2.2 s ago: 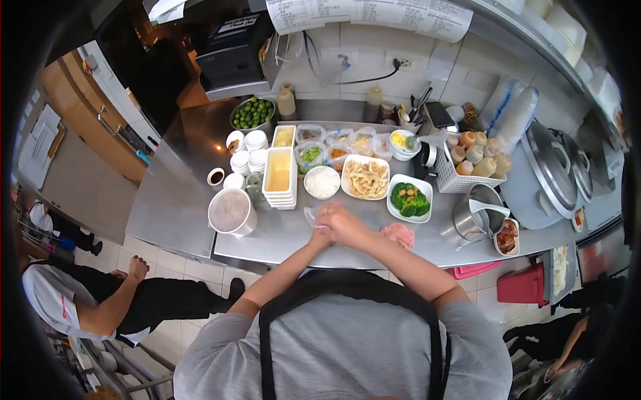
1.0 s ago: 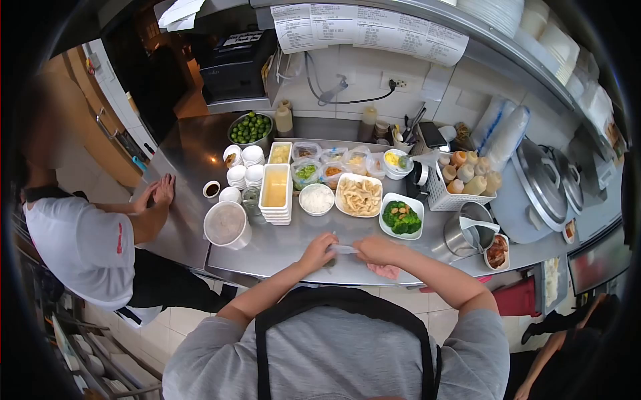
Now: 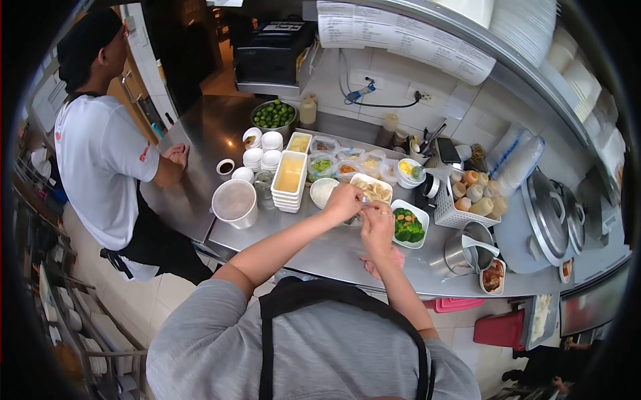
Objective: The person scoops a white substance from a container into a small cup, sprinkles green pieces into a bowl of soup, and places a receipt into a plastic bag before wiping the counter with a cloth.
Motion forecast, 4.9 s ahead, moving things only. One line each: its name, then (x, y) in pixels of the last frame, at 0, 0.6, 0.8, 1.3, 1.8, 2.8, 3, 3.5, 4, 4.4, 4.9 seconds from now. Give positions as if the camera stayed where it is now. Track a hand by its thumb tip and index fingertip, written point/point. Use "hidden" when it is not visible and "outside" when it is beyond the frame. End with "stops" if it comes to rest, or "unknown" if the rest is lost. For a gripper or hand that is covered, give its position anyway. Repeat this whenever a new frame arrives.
small clear plastic bag with sauce cup: (357, 212) (354, 224) (357, 245) (346, 220) (351, 238) (308, 232) stops
white paper receipt: hidden hidden hidden hidden hidden (331, 162) (341, 174) (343, 196) (352, 202) (349, 203) (344, 215)
left hand: (361, 200)/(359, 196) (359, 214)/(360, 205) (364, 228)/(367, 220) (353, 199)/(352, 190) (362, 222)/(361, 222) (322, 167)/(322, 154) (328, 179)/(331, 172) (323, 196)/(326, 190) (333, 199)/(338, 192) (332, 200)/(336, 192) (338, 198)/(348, 196)
right hand: (369, 210)/(369, 209) (377, 200)/(374, 196) (372, 217)/(371, 210) (370, 194)/(373, 183) (365, 191)/(366, 191) (344, 182)/(342, 181) (414, 195)/(425, 187) (427, 190)/(426, 192) (430, 206)/(428, 205) (424, 207)/(424, 211) (349, 189)/(348, 186)

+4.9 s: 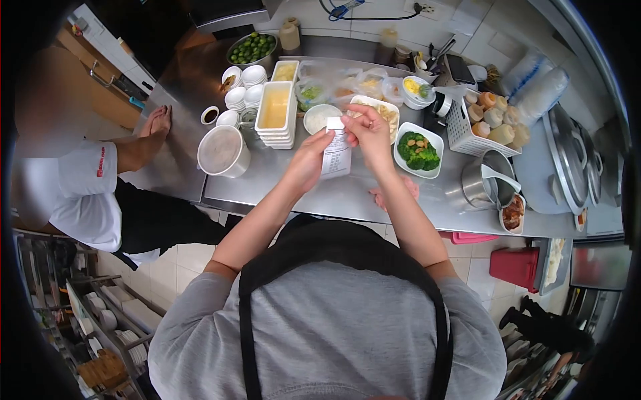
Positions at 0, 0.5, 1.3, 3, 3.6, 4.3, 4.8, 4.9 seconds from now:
white paper receipt: (335, 152) (328, 199) (295, 173) (257, 175) stops
pink cloth: (396, 192) (396, 192) (396, 192) hidden hidden hidden (368, 198) (361, 195)
white dish of roast chicken: (513, 213) (513, 213) (513, 213) (513, 213) (516, 213) (487, 266) (301, 200) (282, 197)
left hand: (331, 128)/(344, 124) (297, 165)/(292, 140) (293, 154)/(287, 131) (511, 350)/(520, 356) (570, 346)/(583, 351) outside outside (159, 390)/outside
right hand: (344, 116)/(343, 111) (323, 185)/(327, 181) (298, 147)/(301, 145) (477, 252)/(477, 247) (520, 222)/(518, 222) (558, 110)/(556, 87) (371, 192)/(375, 181) (361, 188)/(367, 178)

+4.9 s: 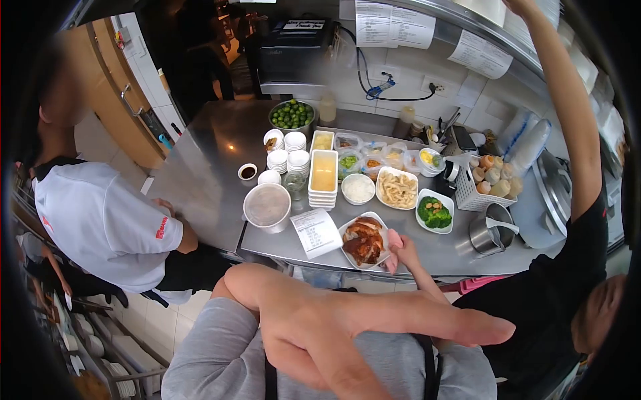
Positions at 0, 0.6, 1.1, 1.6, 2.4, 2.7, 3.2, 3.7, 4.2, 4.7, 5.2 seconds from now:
pink cloth: (393, 250) (399, 239) (400, 238) (399, 239) (429, 164) (384, 218) (333, 238) (393, 241) (368, 249) (362, 229) (361, 230)
white dish of roast chicken: (365, 241) (539, 240) stops
left hand: (367, 369)/(429, 365) (341, 358)/(426, 335) (338, 358)/(434, 322) (366, 364)/(414, 356) (290, 326)/(256, 340) (309, 310)/(293, 322) (333, 238)/(342, 228) (283, 207)/(284, 200) (296, 190)/(299, 186) (348, 33)/(340, 32) (357, 42)/(345, 41)
right hand: (391, 244)/(395, 236) (400, 239)/(401, 231) (404, 238)/(401, 232) (405, 233)/(402, 231) (441, 163)/(439, 153) (395, 206)/(391, 209) (338, 240)/(336, 237) (395, 239)/(392, 230) (376, 248)/(372, 245) (369, 228)/(366, 224) (369, 228)/(365, 223)

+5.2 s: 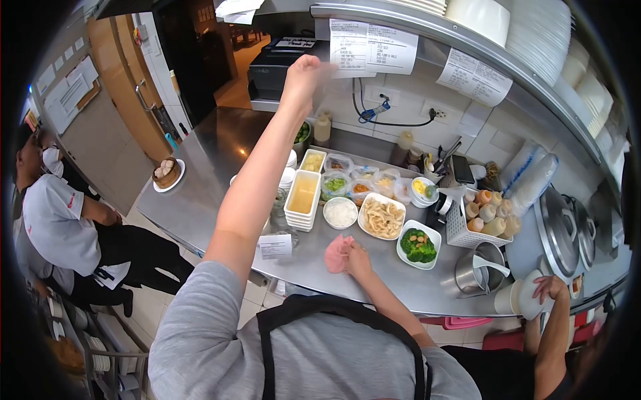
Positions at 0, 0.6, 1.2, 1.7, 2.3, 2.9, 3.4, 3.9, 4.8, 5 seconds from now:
bamboo dumpling steamer on white plate: (167, 173) (167, 173) (168, 171) (172, 175) (207, 200) (207, 201) (190, 203) (183, 201) (197, 202) (198, 202)
squeeze bottle of yellowish oil: (322, 128) (322, 128) (322, 128) (322, 128) (333, 125) (346, 122) (226, 159) (224, 174) (322, 138) (344, 131)
left hand: (332, 64)/(319, 63) (201, 179)/(199, 178) (168, 187)/(173, 188) (171, 190)/(170, 188) (200, 226)/(194, 222) (200, 224)/(194, 224) (186, 218)/(185, 218) stops
right hand: (345, 253)/(342, 248) (345, 254)/(342, 249) (365, 249)/(372, 241) (405, 226)/(408, 224) (358, 159)/(366, 156) (331, 123)/(349, 117) (222, 171)/(222, 143) (207, 187)/(199, 180) (311, 144)/(324, 122) (337, 136)/(347, 118)

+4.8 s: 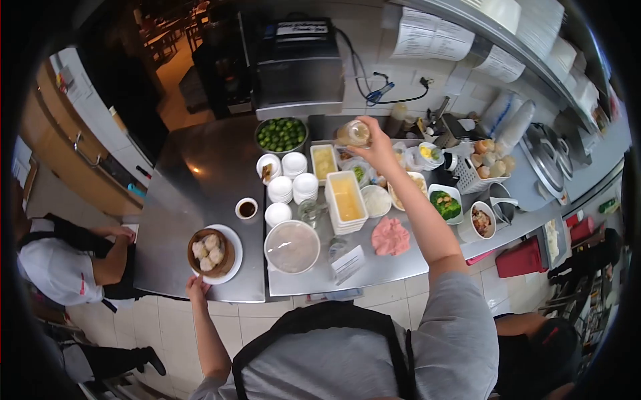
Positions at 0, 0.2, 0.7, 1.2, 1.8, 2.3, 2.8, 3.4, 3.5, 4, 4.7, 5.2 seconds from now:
squeeze bottle of yellowish oil: (354, 134) (355, 119) (324, 125) (320, 120) stops
left hand: (199, 272)/(198, 273) (199, 273)/(198, 272) (195, 273)/(194, 272) (200, 212)/(198, 205) (420, 323)/(423, 320) (439, 323)/(438, 320) (444, 318)/(444, 315) (436, 307)/(437, 304) (433, 300)/(433, 297) (403, 221)/(403, 219) (402, 203)/(400, 201) (411, 204)/(411, 201)
right hand: (350, 144)/(359, 117) (352, 126)/(359, 104) (326, 125)/(331, 111) (472, 232)/(468, 237) (453, 279)/(451, 278) (446, 258)/(438, 255) (434, 263)/(426, 258) (436, 264)/(433, 262) (441, 264)/(438, 262) (446, 241)/(449, 238) (423, 209)/(425, 206) (455, 220)/(448, 221)

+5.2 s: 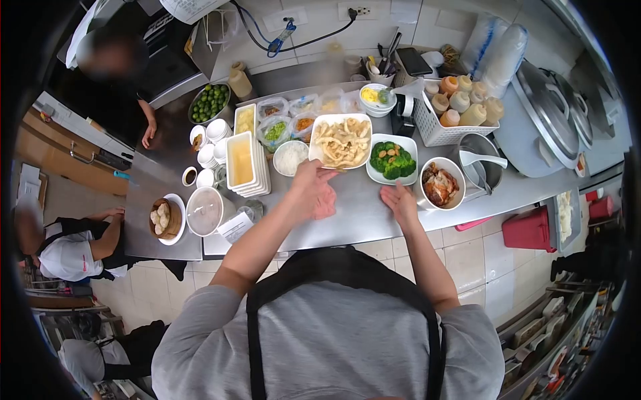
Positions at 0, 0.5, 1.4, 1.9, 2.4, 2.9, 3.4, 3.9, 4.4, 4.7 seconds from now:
pink cloth: (324, 203) (324, 203) (307, 193) (308, 221) (425, 261) (373, 206) (357, 202) (369, 190) (350, 242) (360, 197)
white dish of pale fried strips: (340, 141) (171, 188) (142, 231) stops
white dish of broccoli: (393, 160) (393, 160) (393, 160) (393, 160) (386, 163) (321, 208) (319, 207) (321, 207) (317, 205) (351, 220)
left hand: (321, 161)/(327, 158) (159, 220)/(163, 212) (139, 243)/(140, 246) (269, 199)/(271, 189) (365, 175)/(368, 161) (295, 219)/(297, 202) (295, 221)/(298, 202) (297, 222)/(299, 203) (295, 221)/(297, 204) (313, 234)/(322, 212)
right hand: (398, 180)/(395, 181) (367, 190)/(362, 192) (318, 172)/(319, 171) (316, 229)/(302, 212) (429, 247)/(433, 247) (345, 171)/(348, 172) (343, 187)/(343, 186) (357, 201)/(351, 199) (351, 247)/(344, 242) (357, 194)/(338, 197)

